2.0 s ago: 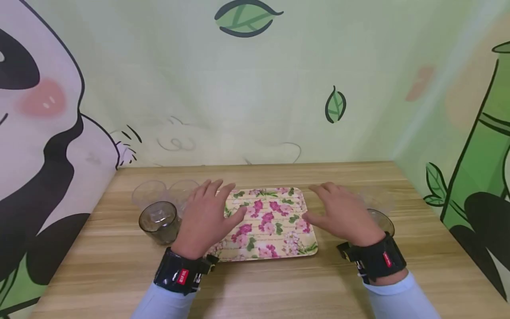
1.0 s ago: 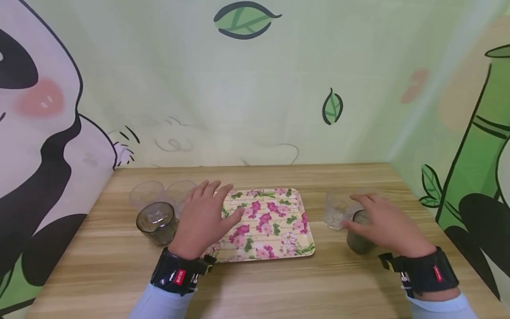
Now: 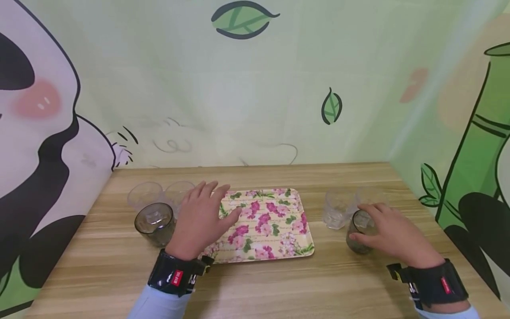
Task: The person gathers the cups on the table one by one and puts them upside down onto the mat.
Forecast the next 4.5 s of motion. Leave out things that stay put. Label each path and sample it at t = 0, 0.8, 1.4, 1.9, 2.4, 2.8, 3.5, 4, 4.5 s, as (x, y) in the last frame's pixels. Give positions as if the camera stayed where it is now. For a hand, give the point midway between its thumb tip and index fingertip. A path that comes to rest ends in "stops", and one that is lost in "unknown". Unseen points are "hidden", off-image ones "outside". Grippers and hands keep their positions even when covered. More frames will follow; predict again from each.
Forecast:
smoky gray glass cup: (363, 232) (364, 233) (364, 236) (365, 236) (364, 237) (365, 238) (370, 237) (368, 238) (346, 228)
right hand: (341, 216) (345, 219) (345, 221) (345, 222) (346, 223) (348, 226) (352, 222) (351, 220) (335, 216)

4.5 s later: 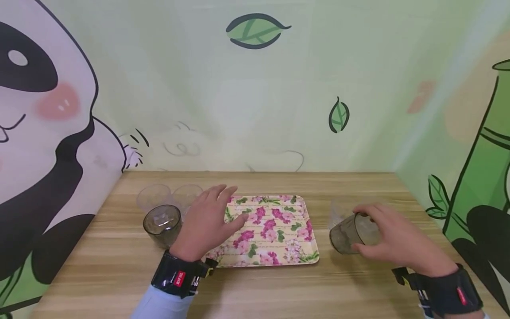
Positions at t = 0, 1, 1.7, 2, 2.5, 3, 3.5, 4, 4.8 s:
smoky gray glass cup: (355, 233) (321, 210) (301, 207) (299, 207) (287, 209) (280, 214) (275, 217) (275, 215) (264, 212)
left hand: (240, 198) (241, 198) (240, 196) (242, 197) (250, 200) (257, 207) (262, 213) (263, 213) (256, 209)
right hand: (341, 223) (313, 206) (295, 203) (293, 203) (288, 208) (283, 212) (280, 215) (281, 214) (287, 202)

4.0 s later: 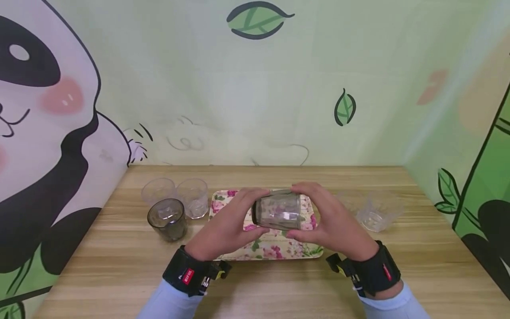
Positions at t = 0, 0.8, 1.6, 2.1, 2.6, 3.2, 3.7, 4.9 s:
smoky gray glass cup: (277, 210) (267, 207) (252, 196) (243, 198) (237, 196) (232, 196) stops
left hand: (265, 208) (258, 204) (248, 193) (245, 189) (240, 186) (235, 184) stops
right hand: (284, 209) (290, 197) (294, 197) (295, 198) stops

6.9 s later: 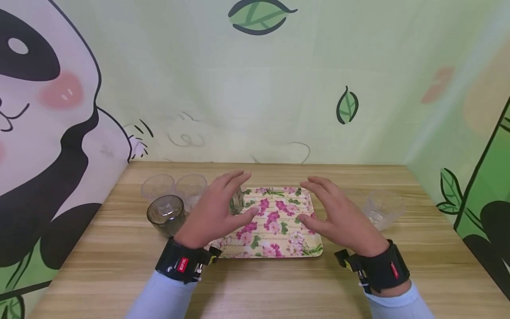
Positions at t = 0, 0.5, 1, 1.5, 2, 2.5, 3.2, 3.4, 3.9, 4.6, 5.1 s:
right hand: (293, 197) (291, 200) (292, 200) (292, 200) (293, 198) (294, 198) (299, 197) (304, 194) (309, 193) (335, 197) (350, 199)

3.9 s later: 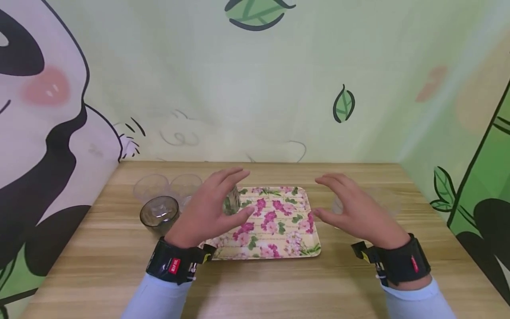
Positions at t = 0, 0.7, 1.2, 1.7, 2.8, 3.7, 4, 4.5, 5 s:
right hand: (308, 193) (333, 196) (348, 198) (356, 198) (358, 199) (357, 199) (358, 201) (362, 201) (368, 192)

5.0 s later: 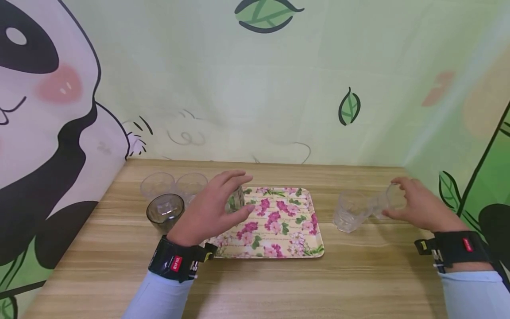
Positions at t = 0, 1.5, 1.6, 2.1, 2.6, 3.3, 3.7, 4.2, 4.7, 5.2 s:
clear faceted glass cup: (386, 201) (373, 180) (371, 179) (360, 178) (345, 178) (328, 186) (316, 191) (306, 190) (301, 196) (297, 199)
right hand: (372, 195) (367, 175) (365, 175) (355, 175) (343, 176) (327, 184) (317, 190) (309, 191) (304, 195) (301, 197)

